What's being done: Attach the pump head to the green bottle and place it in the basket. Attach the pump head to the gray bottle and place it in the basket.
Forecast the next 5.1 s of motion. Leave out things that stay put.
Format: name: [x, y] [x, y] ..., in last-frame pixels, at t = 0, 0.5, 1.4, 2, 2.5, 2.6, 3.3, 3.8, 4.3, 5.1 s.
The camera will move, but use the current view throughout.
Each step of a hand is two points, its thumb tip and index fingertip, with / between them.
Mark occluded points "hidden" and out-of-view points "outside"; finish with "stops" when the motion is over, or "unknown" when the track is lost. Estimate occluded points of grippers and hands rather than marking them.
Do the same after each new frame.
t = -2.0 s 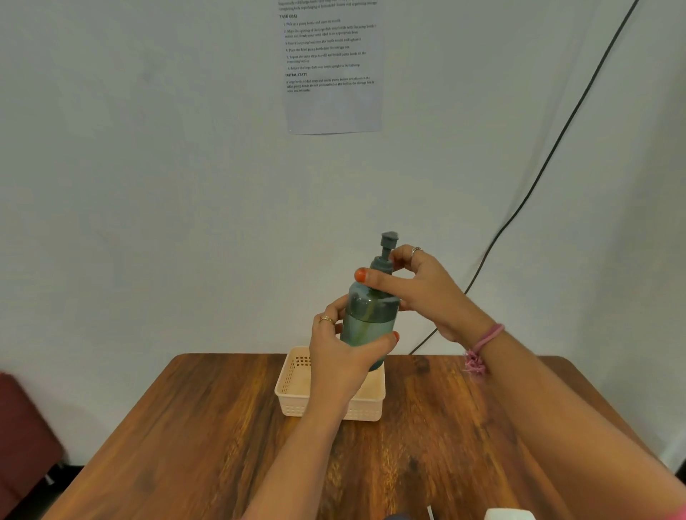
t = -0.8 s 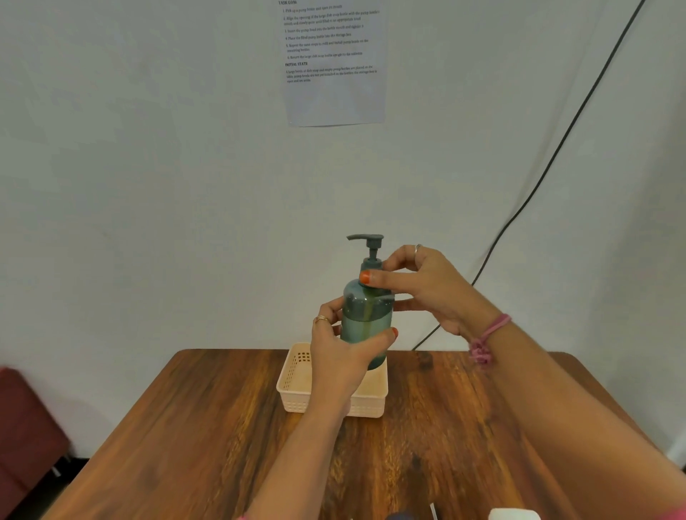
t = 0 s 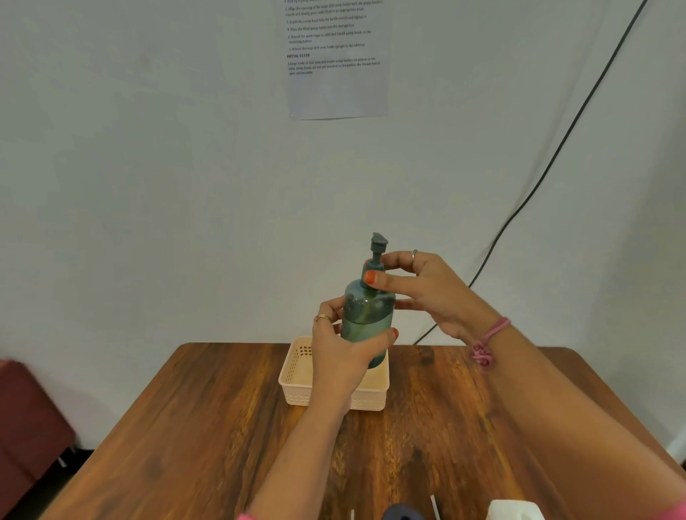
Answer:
green bottle: [369, 317] [361, 319] [335, 327] [308, 341] [305, 362] stops
green pump head: [376, 256] [368, 259] [335, 276] [310, 309] [305, 336] stops
gray bottle with navy top: [402, 514] [402, 514] [402, 514] [402, 514] [402, 514] [402, 514] [402, 514] [402, 514] [402, 514] outside
white pump head: [353, 515] [353, 515] [353, 515] [353, 515] [353, 515] [353, 515] [353, 515] [353, 515] outside [425, 423]
left hand: [398, 330]/[354, 300] [392, 332]/[349, 303] [353, 346]/[334, 311] [248, 381]/[246, 363] [237, 391]/[240, 376] [237, 391]/[241, 376] [243, 405]/[248, 390] [303, 476]/[308, 458] [325, 498]/[329, 477] outside
right hand: [366, 274]/[364, 264] [356, 276]/[358, 265] [313, 331]/[331, 294] [294, 341]/[315, 321] [292, 362]/[312, 347] [292, 363]/[313, 349] [300, 382]/[315, 366] outside outside [417, 435]/[414, 410]

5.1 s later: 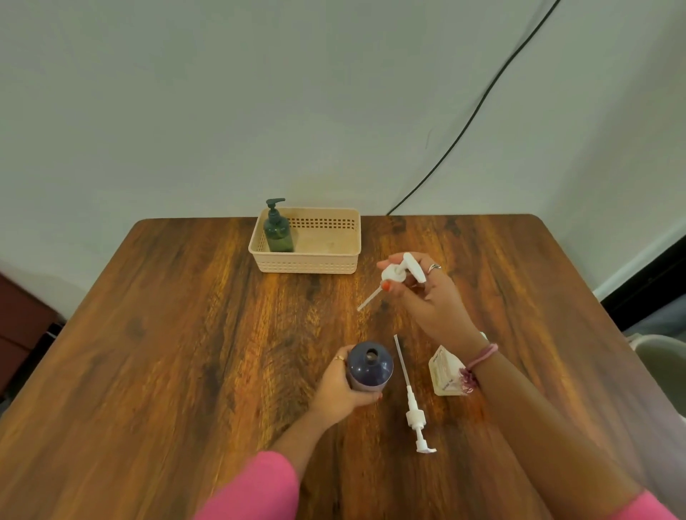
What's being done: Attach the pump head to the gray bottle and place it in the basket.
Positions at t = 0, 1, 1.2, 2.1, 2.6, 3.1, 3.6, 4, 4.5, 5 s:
gray bottle with navy top: [369, 370] [369, 252] [371, 230] [374, 209] [372, 207] [370, 203] [375, 203] [377, 204] [372, 207] [361, 205]
white pump head: [394, 274] [398, 147] [393, 145] [388, 143] [386, 143] [383, 141] [387, 144] [390, 146] [386, 151] [379, 154]
left hand: [382, 399]/[364, 353] [388, 279]/[356, 226] [393, 257]/[358, 204] [397, 237]/[359, 179] [399, 234]/[360, 180] [399, 231]/[360, 179] [402, 231]/[362, 179] [402, 231]/[364, 182] [396, 232]/[356, 189] [397, 227]/[352, 194]
right hand: [387, 281]/[386, 261] [395, 145]/[383, 127] [392, 141]/[377, 121] [386, 157]/[372, 120] [373, 160]/[370, 130] [368, 152]/[373, 130] [380, 152]/[376, 127] [372, 158]/[368, 141] [368, 159]/[367, 146] [350, 155]/[366, 150]

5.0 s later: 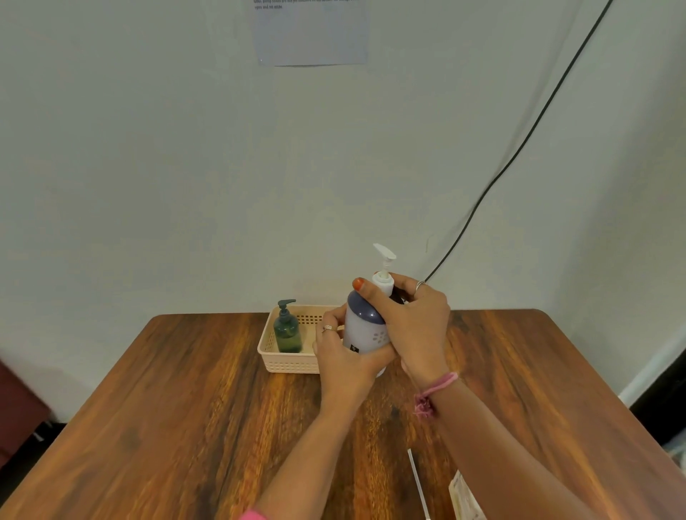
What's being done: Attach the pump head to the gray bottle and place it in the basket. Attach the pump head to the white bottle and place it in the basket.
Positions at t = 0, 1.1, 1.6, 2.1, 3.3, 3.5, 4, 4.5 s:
gray bottle with navy top: [368, 327] [337, 311] [330, 325] [327, 326] [337, 333] stops
white pump head: [383, 280] [340, 288] [329, 304] [328, 308] [337, 312] stops
square white bottle: [465, 500] [465, 500] [465, 500] [465, 500] [465, 500] [465, 500] [465, 500] [480, 483]
white pump head: [421, 492] [421, 492] [421, 492] [421, 492] [421, 492] outside [517, 489] [595, 411]
left hand: [402, 344]/[359, 311] [283, 348]/[283, 332] [268, 365]/[271, 351] [273, 374]/[277, 360] [395, 463]/[402, 443] [406, 462]/[413, 442] [429, 489]/[417, 444] [495, 508]/[464, 450]
right hand: [356, 282]/[371, 275] [325, 320]/[353, 295] [319, 331]/[342, 313] [319, 334]/[343, 317] outside outside [496, 514]/[503, 496] [574, 400]/[571, 395]

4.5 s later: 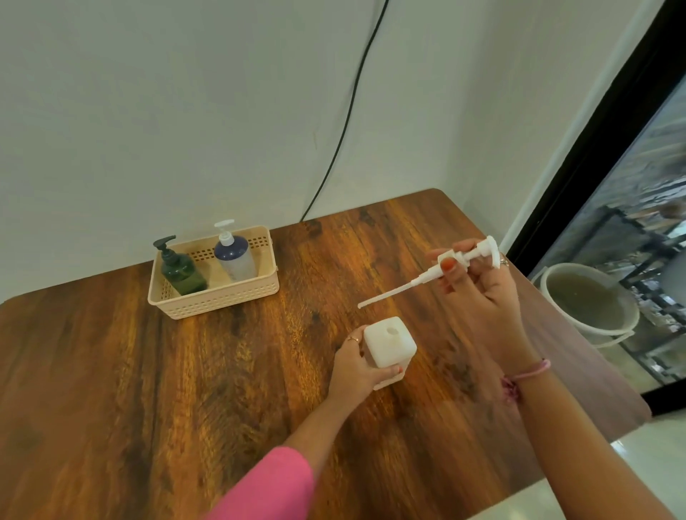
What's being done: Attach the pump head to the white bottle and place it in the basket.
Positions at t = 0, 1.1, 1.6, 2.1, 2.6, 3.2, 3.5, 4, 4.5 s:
square white bottle: [387, 352] [296, 287] [299, 281] [295, 278] [300, 278] stops
white pump head: [454, 263] [341, 171] [306, 203] [301, 216] [305, 215] [307, 210] [305, 206] [305, 209] [299, 209]
left hand: [402, 366]/[374, 329] [316, 297]/[278, 258] [322, 288]/[281, 247] [321, 284]/[278, 240] [325, 283]/[283, 240] [329, 284]/[288, 239] [327, 283]/[288, 237] [324, 283]/[284, 238] [322, 282]/[280, 240]
right hand: [446, 259]/[445, 255] [316, 175]/[322, 160] [304, 211]/[292, 187] [290, 232]/[299, 204] [286, 233]/[294, 207] [303, 225]/[287, 196] [303, 219]/[284, 192] [288, 229]/[302, 199] [307, 216]/[289, 198]

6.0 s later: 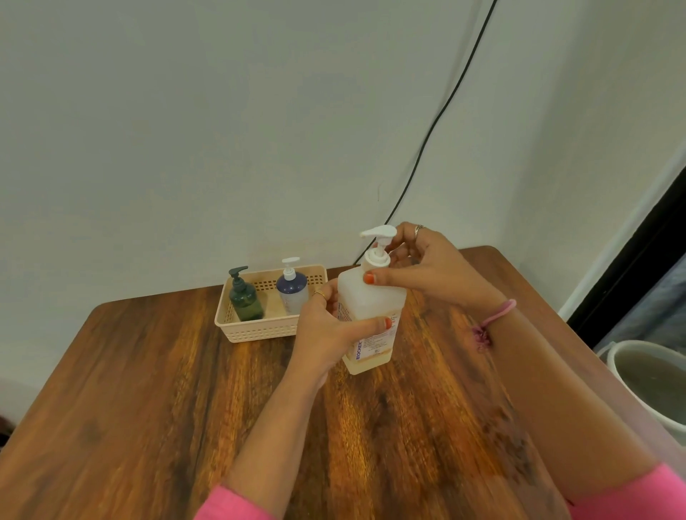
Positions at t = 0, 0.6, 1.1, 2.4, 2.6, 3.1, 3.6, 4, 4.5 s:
right hand: [368, 278]/[374, 253] [352, 274]/[376, 264] [356, 275]/[366, 257] [353, 281]/[350, 258] [342, 275]/[368, 269] [344, 286]/[365, 267] [374, 258]/[363, 240] [375, 253]/[359, 236] [368, 260]/[359, 240]

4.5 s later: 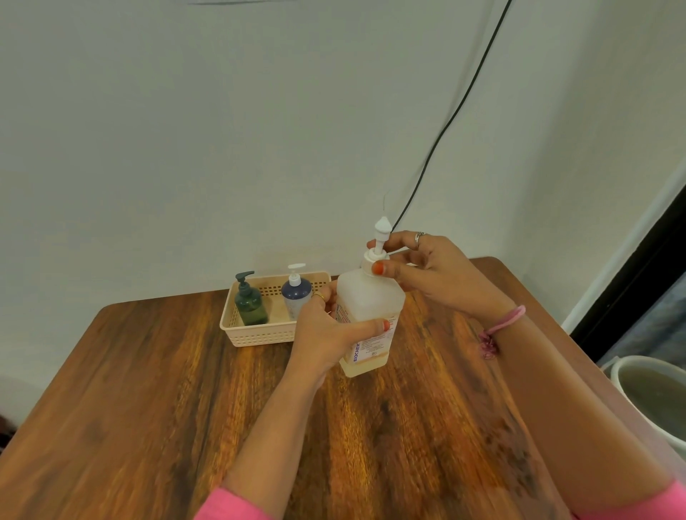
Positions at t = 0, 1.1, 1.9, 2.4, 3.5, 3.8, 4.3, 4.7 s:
white pump head: [375, 258] [378, 260] [382, 265] [376, 265] [380, 270] [383, 267] stops
left hand: [387, 324]/[347, 283] [389, 328]/[352, 283] [386, 331]/[354, 287] [388, 334]/[354, 290] [391, 336]/[356, 292] [391, 335]/[356, 291] [392, 334]/[356, 288] [396, 336]/[361, 289]
right hand: [375, 266]/[367, 247] [371, 280]/[372, 250] [367, 285]/[370, 260] [360, 282]/[367, 270] [379, 284]/[370, 250] [373, 289]/[378, 259] [369, 285]/[378, 261] [365, 284]/[375, 257]

